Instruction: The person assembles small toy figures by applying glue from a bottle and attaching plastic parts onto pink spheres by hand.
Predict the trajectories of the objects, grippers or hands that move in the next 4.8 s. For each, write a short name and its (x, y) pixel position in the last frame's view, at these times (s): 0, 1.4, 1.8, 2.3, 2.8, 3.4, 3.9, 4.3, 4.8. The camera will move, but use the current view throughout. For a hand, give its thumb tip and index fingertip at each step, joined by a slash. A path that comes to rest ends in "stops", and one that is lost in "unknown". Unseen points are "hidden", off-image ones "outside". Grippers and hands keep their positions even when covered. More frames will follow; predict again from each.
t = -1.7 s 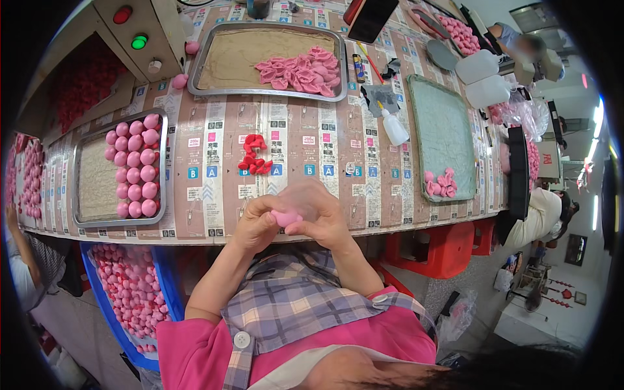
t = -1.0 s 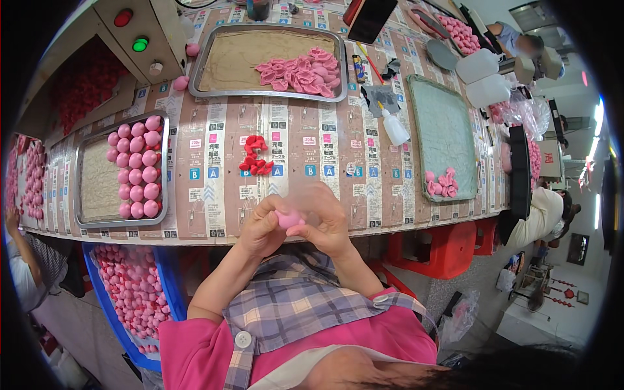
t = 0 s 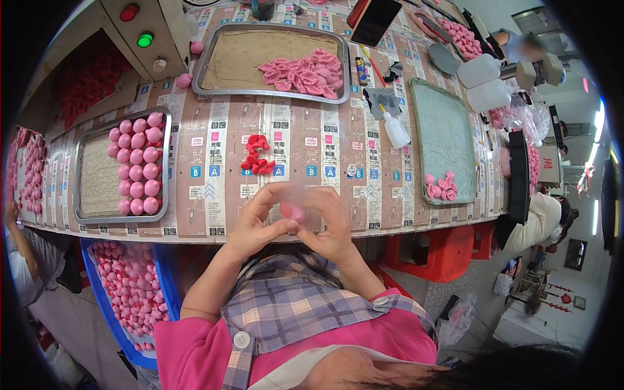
pink toy ball with red part: (293, 214) (296, 211) (297, 212) (299, 214) (298, 214) (294, 216) (154, 172) (117, 166) (113, 164)
left hand: (297, 227)/(294, 186) (291, 221)/(295, 201) (292, 221)/(296, 202) (291, 222)/(299, 205) (291, 224)/(300, 206) (303, 231)/(296, 201) (164, 179)/(154, 162) (119, 172)/(110, 160) (109, 162)/(101, 148)
right hand: (298, 223)/(298, 203) (294, 215)/(290, 194) (297, 215)/(292, 197) (294, 218)/(294, 199) (296, 218)/(295, 202) (307, 213)/(281, 199) (335, 184)/(315, 173) (328, 180)/(312, 177) (280, 173)/(283, 161)

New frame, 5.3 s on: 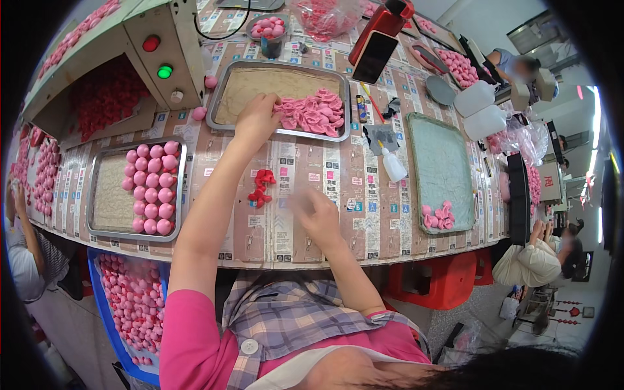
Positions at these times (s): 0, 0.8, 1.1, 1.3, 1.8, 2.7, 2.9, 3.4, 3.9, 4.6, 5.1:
small red plastic part: hidden (311, 213) (309, 217) (307, 221) (304, 221) (298, 221) (306, 219) (307, 218) (308, 221) (279, 226) (286, 228)
pink plastic half shell: (277, 107) (284, 211) (278, 210) (281, 214) (288, 225) (291, 221) (298, 220) (297, 223) (297, 225) (283, 217) (288, 218)
left hand: (277, 111)/(277, 103) (287, 216)/(289, 208) (285, 216)/(286, 205) (283, 221)/(287, 209) (285, 235)/(287, 220) (289, 209)/(293, 203) (294, 213)/(302, 207) (300, 234)/(297, 211) (301, 235)/(297, 217) (283, 228)/(282, 202) (289, 230)/(287, 204)
right hand: (291, 203)/(298, 198) (307, 220)/(307, 209) (297, 228)/(298, 214) (302, 224)/(307, 205) (300, 232)/(296, 216) (300, 227)/(300, 210) (301, 229)/(301, 212) (304, 223)/(304, 213) (302, 227)/(302, 219) (385, 179)/(393, 172) (385, 169)/(402, 171)

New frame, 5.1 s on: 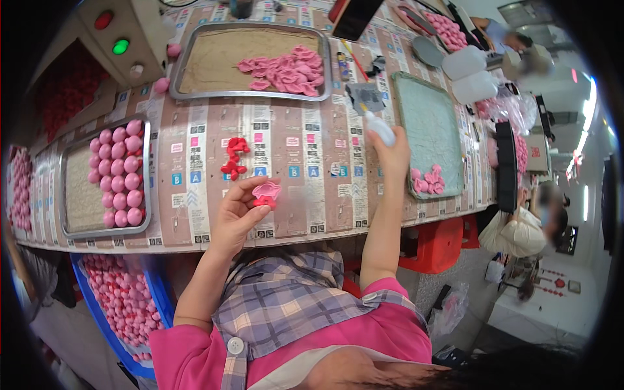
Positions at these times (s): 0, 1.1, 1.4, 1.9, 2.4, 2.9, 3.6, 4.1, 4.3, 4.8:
small red plastic part: (265, 203) hidden hidden hidden hidden hidden (265, 208) (263, 206) (262, 204) (253, 204)
pink plastic half shell: (266, 191) (274, 201) (274, 201) (273, 201) (273, 200) (271, 200) (268, 196) (266, 194) (264, 193) (250, 191)
white glue bottle: (380, 130) (313, 214) (313, 215) (311, 216) (322, 206) (323, 204) (331, 205) (324, 212) (346, 203) (375, 128)
left hand: (268, 205)/(264, 176) (278, 218)/(277, 187) (277, 214)/(279, 187) (276, 216)/(276, 185) (276, 217)/(273, 187) (275, 217)/(271, 187) (273, 215)/(264, 185) (273, 214)/(263, 182) (270, 211)/(262, 181) (256, 209)/(247, 178)
right hand: (371, 132)/(388, 134) (298, 227)/(323, 196) unknown

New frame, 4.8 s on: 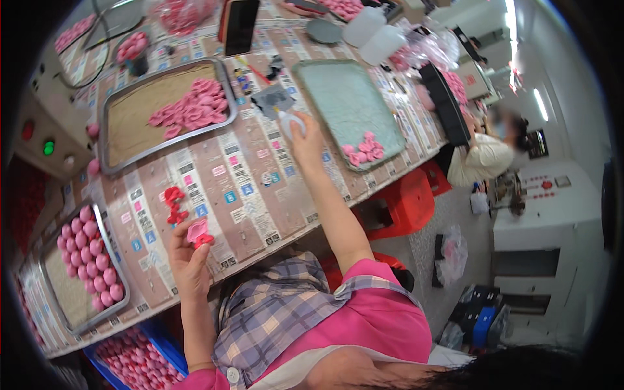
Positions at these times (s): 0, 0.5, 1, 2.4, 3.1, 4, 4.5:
pink plastic half shell: (197, 230) (199, 225) (210, 225) (217, 235) (218, 239) (219, 254) (219, 251)
pink plastic dome: hidden (366, 137) (282, 163) (224, 232) (222, 236) (224, 252) (223, 249)
left hand: (208, 244)/(190, 220) (208, 240)/(190, 214) (217, 240)/(200, 216) (222, 247)/(213, 225) (228, 247)/(215, 226) (210, 263)/(210, 246) (209, 257)/(211, 245)
right hand: (294, 124)/(299, 113) (368, 135)/(375, 129) (287, 168)/(286, 150) (236, 239)/(226, 218) (232, 241)/(223, 223) (223, 270)/(212, 238) (223, 265)/(214, 237)

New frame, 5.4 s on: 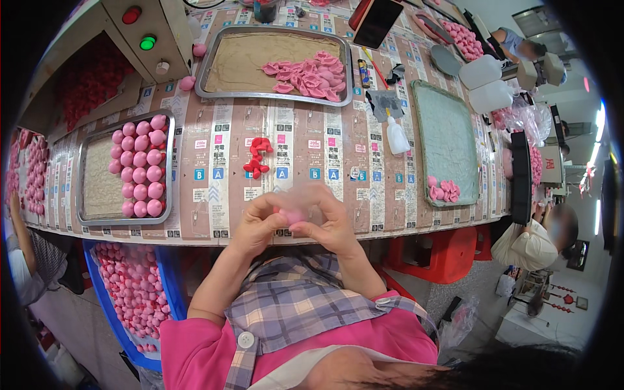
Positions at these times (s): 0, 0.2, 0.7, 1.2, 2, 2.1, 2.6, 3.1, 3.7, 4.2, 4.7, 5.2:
small red plastic part: hidden (279, 212) (282, 213) (311, 193) (306, 210) (306, 211) (306, 213) (307, 212) (307, 215) (309, 211) hidden hidden
pink plastic half shell: (292, 216) (289, 215) (290, 219) (303, 208) (296, 217) (296, 217) (297, 219) (297, 220) (297, 217) (299, 213) stops
left hand: (283, 220)/(288, 204) (295, 220)/(289, 179) (298, 223)/(293, 185) (303, 223)/(294, 187) (295, 223)/(299, 200) (295, 222)/(298, 203) (293, 222)/(295, 209) (296, 225)/(296, 210) (297, 226)/(289, 208) (291, 222)/(291, 207) (292, 222)/(290, 198) (296, 222)/(291, 197)
right hand: (291, 228)/(295, 201) (292, 226)/(294, 204) (295, 228)/(294, 214) (316, 210)/(312, 190) (297, 220)/(289, 199) (296, 221)/(290, 200) (298, 223)/(290, 202) (299, 223)/(291, 202) (292, 227)/(295, 205) (290, 224)/(293, 199) (299, 218)/(296, 196) (305, 214)/(297, 194)

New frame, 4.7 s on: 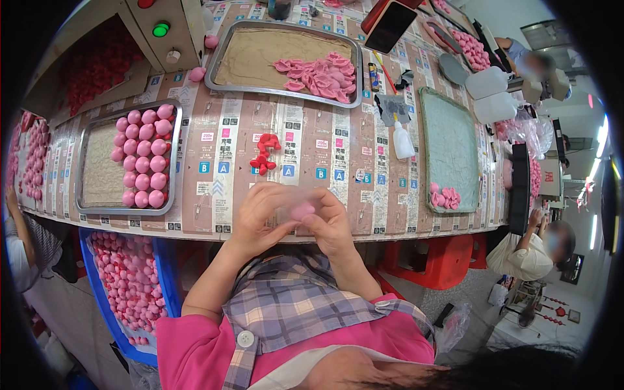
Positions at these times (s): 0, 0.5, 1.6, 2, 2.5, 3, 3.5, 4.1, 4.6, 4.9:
pink plastic half shell: (302, 211) (302, 208) (107, 179) (110, 176) (114, 173) (118, 168) stops
pink plastic dome: (302, 211) (302, 208) (107, 179) (110, 176) (114, 173) (118, 168) stops
small red plastic part: hidden hidden hidden hidden hidden (263, 172) (310, 148) (310, 178) (310, 202) (311, 204)
pink plastic half shell: hidden hidden hidden hidden hidden (293, 84) (279, 145) hidden hidden hidden
left hand: (297, 221)/(297, 196) (301, 221)/(298, 196) (118, 180)/(109, 170) (126, 174)/(114, 160) (200, 127)/(201, 115) (295, 82)/(292, 75) (283, 143)/(284, 138) (292, 195)/(294, 189) (294, 198)/(294, 194) (297, 203)/(295, 197)
right hand: (305, 217)/(303, 195) (311, 213)/(303, 192) (327, 171)/(321, 170) (322, 176)/(319, 175) (271, 173)/(272, 161) (271, 175)/(273, 165) (318, 153)/(317, 144) (307, 211)/(307, 202) (310, 206)/(308, 190) (307, 206)/(302, 193)

